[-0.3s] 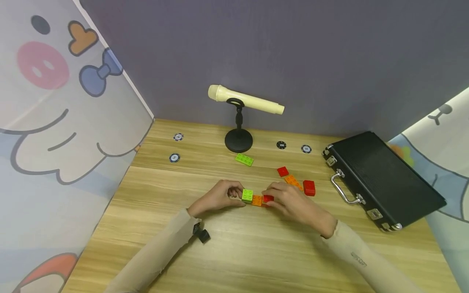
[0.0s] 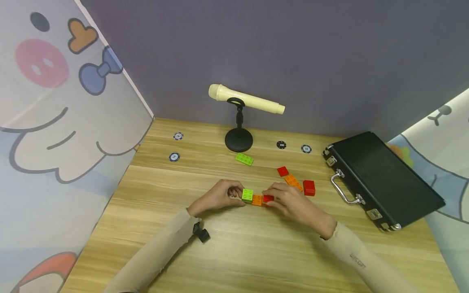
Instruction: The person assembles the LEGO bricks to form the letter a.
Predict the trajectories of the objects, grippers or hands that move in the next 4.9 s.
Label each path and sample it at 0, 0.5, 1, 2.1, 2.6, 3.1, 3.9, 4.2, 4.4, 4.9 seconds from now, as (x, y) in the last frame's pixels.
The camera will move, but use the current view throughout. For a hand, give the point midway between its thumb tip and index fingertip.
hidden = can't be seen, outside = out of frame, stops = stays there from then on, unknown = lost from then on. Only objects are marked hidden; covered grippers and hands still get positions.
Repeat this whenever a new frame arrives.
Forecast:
small red square brick: (283, 172) (283, 172) (282, 172) (283, 164) (264, 181) (248, 195) stops
right hand: (264, 203) (265, 203) (279, 177) (282, 167) (261, 185) (245, 199) stops

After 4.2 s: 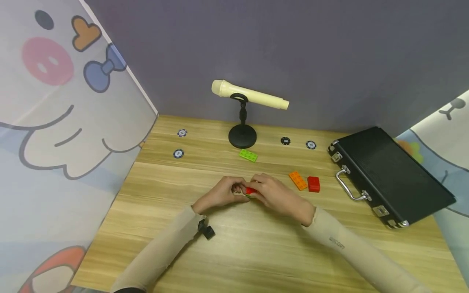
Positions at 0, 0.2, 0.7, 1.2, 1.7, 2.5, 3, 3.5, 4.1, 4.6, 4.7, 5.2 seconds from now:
long lime green plate: (248, 155) (248, 155) (248, 155) (248, 155) (247, 155) (264, 182) (262, 190) stops
right hand: (247, 195) (247, 195) (247, 194) (260, 174) (246, 160) (266, 186) (264, 196) (263, 195) (263, 196) (291, 176) (293, 178) (287, 183)

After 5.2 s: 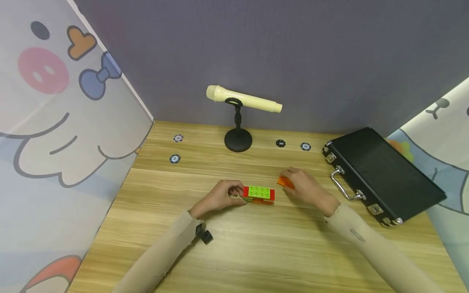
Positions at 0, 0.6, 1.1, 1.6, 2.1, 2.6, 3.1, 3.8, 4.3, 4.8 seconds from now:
small red square brick: (272, 194) (272, 194) hidden hidden hidden hidden hidden (274, 192) (269, 182) (269, 185)
long lime green plate: (259, 192) (259, 192) (259, 192) hidden hidden hidden hidden hidden (258, 179) (259, 182)
long orange brick: (286, 182) (275, 179) (258, 191) (257, 191) (256, 192) (257, 192) (259, 190) (260, 188) (257, 176) (258, 179)
red curved brick: (310, 184) (310, 184) (310, 184) (310, 184) (310, 184) (310, 184) (310, 184) (312, 183) (296, 194) (289, 198)
multicolored LEGO assembly: (259, 197) (259, 197) (259, 197) (259, 197) (259, 197) (259, 197) (258, 195) (261, 195) (258, 187) (258, 191)
left hand: (245, 202) (245, 202) (245, 202) (244, 202) (244, 202) (245, 202) (245, 199) (252, 191) (250, 178) (249, 181)
right hand: (283, 184) (270, 183) (254, 195) (254, 196) (254, 196) (255, 196) (260, 193) (308, 183) (295, 197) (286, 204)

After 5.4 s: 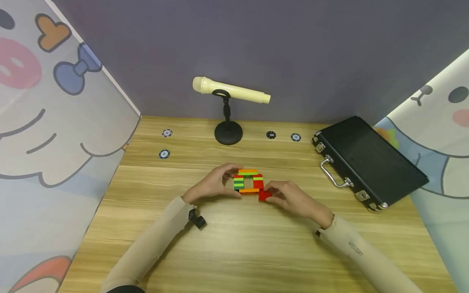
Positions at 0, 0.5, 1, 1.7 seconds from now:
right hand: (265, 199) (264, 194) (259, 189) (259, 188)

